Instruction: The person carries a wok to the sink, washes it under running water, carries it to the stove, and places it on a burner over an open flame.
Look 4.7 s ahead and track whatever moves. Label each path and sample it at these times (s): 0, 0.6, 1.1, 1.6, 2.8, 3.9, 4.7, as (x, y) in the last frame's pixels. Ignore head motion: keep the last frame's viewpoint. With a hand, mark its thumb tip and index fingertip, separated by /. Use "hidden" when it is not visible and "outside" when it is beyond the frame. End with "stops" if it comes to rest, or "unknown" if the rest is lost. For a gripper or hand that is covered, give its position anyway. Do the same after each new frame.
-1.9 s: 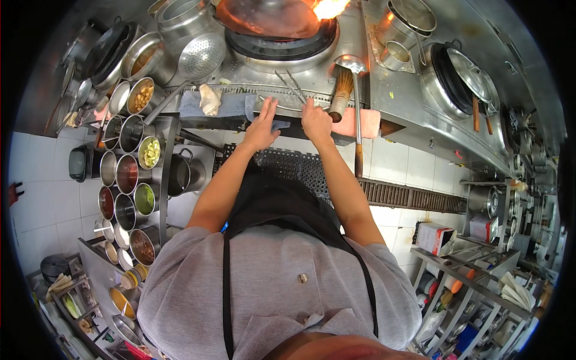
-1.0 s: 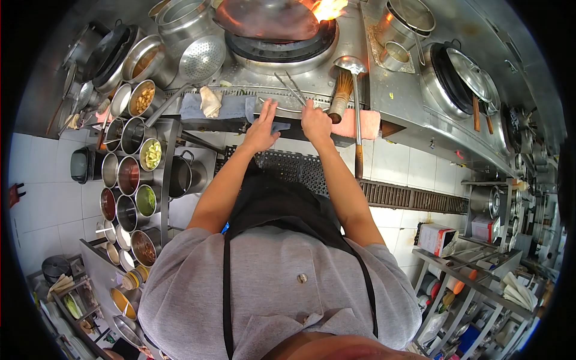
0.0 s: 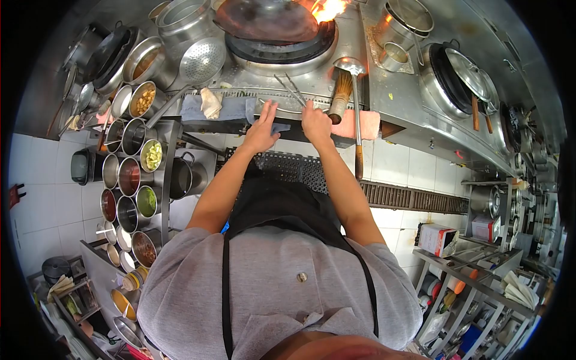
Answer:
metal tongs: (293, 92) (294, 92) (294, 91) (293, 91) (293, 91) (297, 110) (314, 109)
right hand: (303, 110)/(311, 108) (303, 110)/(311, 108) (303, 110)/(311, 109) (303, 110)/(311, 108) (304, 110)/(311, 109) (305, 124)/(307, 124) (313, 129)/(317, 131)

